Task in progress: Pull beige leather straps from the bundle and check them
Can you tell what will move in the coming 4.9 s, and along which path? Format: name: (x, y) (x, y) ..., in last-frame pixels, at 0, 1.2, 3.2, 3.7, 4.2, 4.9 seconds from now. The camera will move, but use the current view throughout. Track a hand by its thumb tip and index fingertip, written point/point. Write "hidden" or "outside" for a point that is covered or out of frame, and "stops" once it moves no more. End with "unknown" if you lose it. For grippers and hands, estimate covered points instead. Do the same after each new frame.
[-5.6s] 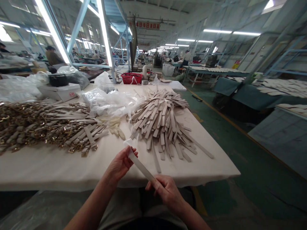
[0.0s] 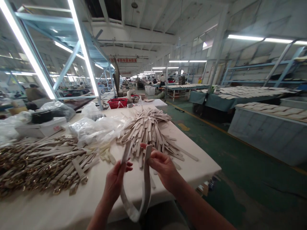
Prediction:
beige leather strap: (136, 216) (148, 205) hidden hidden hidden hidden
clear plastic sleeve: (130, 208) (142, 220) hidden hidden hidden hidden
left hand: (125, 163)/(128, 162) (142, 181)/(149, 184) unknown
right hand: (148, 162)/(148, 164) (143, 169)/(144, 175) (152, 159)/(151, 158) (155, 154)/(152, 153) (151, 171)/(147, 171) (154, 170)/(151, 171)

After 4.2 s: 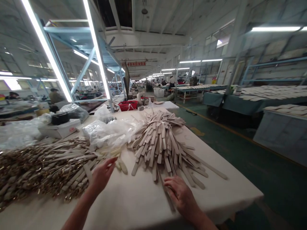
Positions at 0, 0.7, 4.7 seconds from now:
beige leather strap: (172, 167) (172, 168) (171, 175)
right hand: (168, 188)/(163, 187) (171, 187)/(167, 188) (173, 184)/(169, 193)

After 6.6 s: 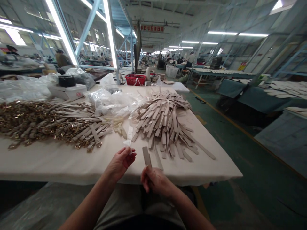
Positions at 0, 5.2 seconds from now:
beige leather strap: (149, 170) (155, 216)
clear plastic sleeve: (129, 139) (140, 193)
left hand: (132, 147)/(130, 150) (122, 150)/(124, 145)
right hand: (147, 163)/(141, 181) outside

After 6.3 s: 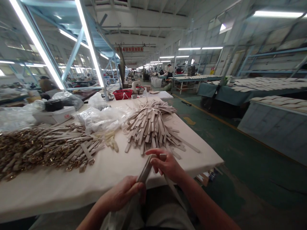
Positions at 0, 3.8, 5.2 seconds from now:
left hand: (144, 182)/(145, 204) (112, 134)/(109, 139) (107, 171)/(108, 170)

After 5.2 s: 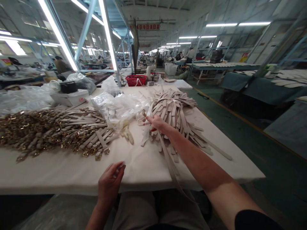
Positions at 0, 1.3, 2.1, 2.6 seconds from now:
beige leather strap: (168, 161) (168, 170) (174, 162) (180, 179)
clear plastic sleeve: (146, 133) (150, 143) (136, 133) (141, 144)
right hand: (143, 119)/(146, 122) (144, 148)/(146, 150) (163, 147)/(158, 142) (181, 179)/(177, 190)

